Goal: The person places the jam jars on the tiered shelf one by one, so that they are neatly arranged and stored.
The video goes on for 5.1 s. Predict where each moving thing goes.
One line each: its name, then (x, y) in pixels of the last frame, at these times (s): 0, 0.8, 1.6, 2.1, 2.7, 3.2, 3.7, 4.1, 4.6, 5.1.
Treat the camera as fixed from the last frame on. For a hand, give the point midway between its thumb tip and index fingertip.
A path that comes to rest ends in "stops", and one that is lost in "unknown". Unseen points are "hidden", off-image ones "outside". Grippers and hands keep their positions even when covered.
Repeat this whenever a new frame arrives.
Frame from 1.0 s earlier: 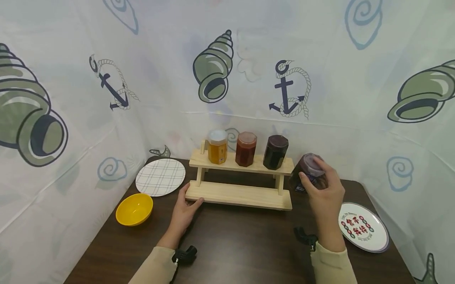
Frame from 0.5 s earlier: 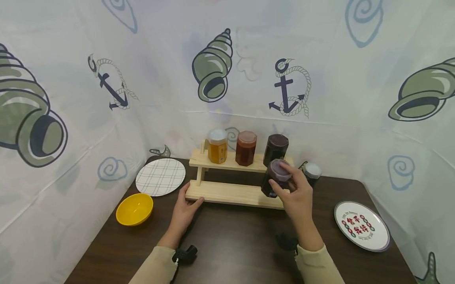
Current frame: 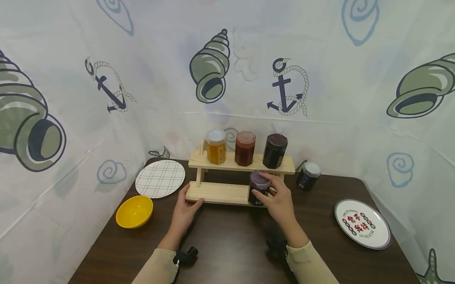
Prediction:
dark jam jar with purple lid: (259, 188) (250, 187) (245, 185) stops
right hand: (250, 182) (246, 186) (243, 186) (244, 185) (243, 185) (259, 181) (299, 170) (312, 174) (310, 176) (304, 174)

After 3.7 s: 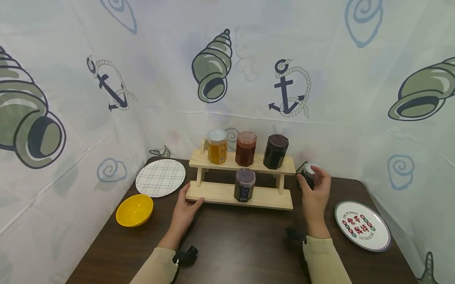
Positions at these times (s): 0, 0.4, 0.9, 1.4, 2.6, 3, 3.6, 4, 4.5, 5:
dark jam jar with white lid: (308, 175) (308, 175) (308, 175) (309, 177) (314, 185) (318, 186) (316, 181) (313, 177) (301, 182) (283, 190)
right hand: (300, 171) (312, 176) (310, 177) (304, 175) (309, 179) (314, 180) (317, 176) (311, 172) (295, 177) (277, 186)

